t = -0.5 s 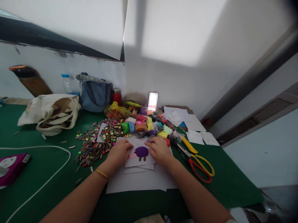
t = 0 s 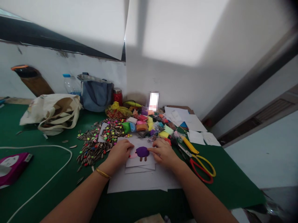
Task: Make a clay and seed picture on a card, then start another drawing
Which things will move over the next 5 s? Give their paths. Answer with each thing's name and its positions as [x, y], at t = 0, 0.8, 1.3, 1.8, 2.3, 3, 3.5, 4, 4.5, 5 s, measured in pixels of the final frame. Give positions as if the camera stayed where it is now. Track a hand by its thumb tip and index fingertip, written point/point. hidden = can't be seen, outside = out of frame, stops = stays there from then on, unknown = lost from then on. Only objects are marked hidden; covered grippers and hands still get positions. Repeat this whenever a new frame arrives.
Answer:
white card with purple clay hedgehog: [140, 155] [140, 155] [140, 155] [141, 155] [141, 156] [140, 157] [140, 156] [140, 157] [143, 161] [144, 164]
black clay packet: [174, 141] [174, 141] [174, 141] [174, 141] [174, 141] hidden hidden hidden [168, 143] [169, 142]
left hand: [131, 148]/[134, 148] [131, 152]/[132, 152] [132, 151]/[134, 152] [135, 153]/[137, 152] [135, 153]/[136, 153] [134, 152]/[138, 151] [133, 151]/[138, 150] [132, 152]/[138, 150] [134, 156]/[139, 155] [137, 155]/[140, 155]
right hand: [153, 153]/[147, 150] [153, 155]/[147, 153] [157, 148]/[151, 145] [153, 155]/[145, 150] [152, 155]/[144, 151] [161, 145]/[157, 143] [158, 144]/[158, 144] [166, 137]/[160, 133] [165, 144]/[163, 140] [152, 146]/[150, 139]

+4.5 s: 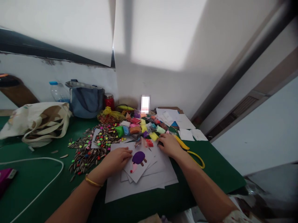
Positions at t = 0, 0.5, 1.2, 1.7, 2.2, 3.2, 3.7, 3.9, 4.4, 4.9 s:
pink clay sculpting tool: hidden hidden hidden hidden hidden [148, 146] [154, 144] [142, 155] [138, 165] [138, 166]
black clay packet: [161, 143] [162, 142] [163, 141] [157, 136] [154, 138] stops
left hand: [129, 159]/[134, 158] [132, 158]/[135, 157] [133, 156]/[135, 156] [133, 157]/[135, 157] [132, 157]/[136, 156] [130, 160]/[137, 154] [128, 163]/[135, 153] [129, 165]/[135, 153] stops
right hand: [158, 144]/[156, 141] [146, 148]/[144, 141] [163, 129]/[160, 129] [162, 131]/[159, 129] [160, 136]/[157, 133] [153, 148]/[149, 144] [156, 146]/[155, 146] [148, 157]/[146, 156] [144, 168]/[140, 165] [144, 169]/[140, 167]

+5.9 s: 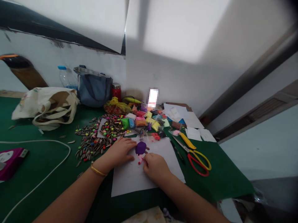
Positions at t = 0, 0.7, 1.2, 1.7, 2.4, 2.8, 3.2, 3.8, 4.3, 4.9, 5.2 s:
pink clay sculpting tool: [143, 160] [144, 160] [168, 140] [177, 141] stops
red clay in clear plastic bag: [156, 136] [156, 136] [156, 136] [156, 136] [156, 136] [157, 135] [151, 139] [149, 144] [150, 142] [150, 143] [149, 145]
left hand: [133, 158]/[139, 146] [133, 158]/[139, 146] [132, 156]/[141, 143] [132, 155]/[139, 142] [132, 146]/[135, 143] [134, 144]/[138, 142] [142, 141]/[141, 139] [143, 145]/[142, 146] [143, 144]/[137, 140] [141, 144]/[143, 142] [141, 149]/[146, 151]
right hand: [147, 162]/[146, 162] [147, 163]/[145, 162] [170, 139]/[168, 139] [151, 146]/[147, 145] [153, 146]/[148, 142] [157, 139]/[156, 133] [152, 142]/[149, 138] [144, 151]/[145, 139] [146, 150]/[147, 137] [148, 147]/[147, 146] [148, 148]/[147, 148]

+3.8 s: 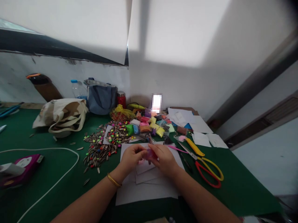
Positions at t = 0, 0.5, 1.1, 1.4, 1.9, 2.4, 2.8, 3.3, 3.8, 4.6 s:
red clay in clear plastic bag: [150, 152] [150, 151] [150, 151] [149, 153] [151, 154] [154, 150] [163, 144] [163, 143] [163, 144] [155, 147]
left hand: [147, 152]/[146, 152] [147, 151]/[141, 147] [145, 151]/[147, 149] [146, 156]/[151, 158] [151, 158]/[152, 161] [145, 150]/[145, 153] [144, 150]/[143, 153] [135, 143]/[135, 146] outside/[197, 218] [149, 146]/[145, 144]
right hand: [149, 158]/[149, 145] [150, 157]/[151, 144] [152, 154]/[151, 152] [152, 155]/[151, 154] [152, 155]/[150, 154] [156, 151]/[154, 150] [163, 145]/[161, 139] [164, 145]/[160, 140] [162, 145]/[159, 141] [156, 151]/[156, 141]

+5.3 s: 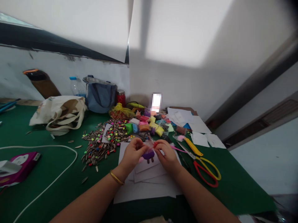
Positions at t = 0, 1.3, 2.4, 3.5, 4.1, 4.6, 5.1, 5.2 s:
red clay in clear plastic bag: [153, 146] [154, 151] [153, 154] [165, 140] stops
tiny piece of red clay: hidden hidden hidden [146, 142] [150, 149] [151, 155] stops
left hand: [149, 147]/[143, 145] [150, 150]/[150, 157] [149, 153]/[148, 157] [145, 144]/[146, 142] [151, 150]/[149, 144] [152, 155]/[150, 143] [151, 149]/[152, 146] [151, 149]/[152, 149]
right hand: [157, 150]/[155, 151] [154, 152]/[151, 145] [153, 153]/[149, 148] [165, 143]/[164, 134] [154, 155]/[151, 149] [150, 157]/[149, 155] [152, 155]/[153, 158] [153, 154]/[153, 158]

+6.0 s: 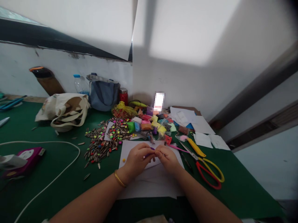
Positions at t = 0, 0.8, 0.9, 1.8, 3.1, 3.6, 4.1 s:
white card with purple clay hedgehog: [151, 162] [151, 157] [151, 157] [149, 156] [148, 156] [149, 156] [150, 161]
left hand: [154, 155]/[155, 154] [148, 171]/[153, 149] [147, 170]/[152, 150] [149, 170]/[151, 147] [149, 166]/[149, 146] [146, 165]/[150, 146] [150, 154]/[153, 156]
right hand: [156, 151]/[154, 161] [158, 152]/[156, 151] [158, 152]/[156, 151] [158, 151]/[155, 151] [159, 148]/[156, 150] [158, 150]/[157, 151] [153, 152]/[154, 156]

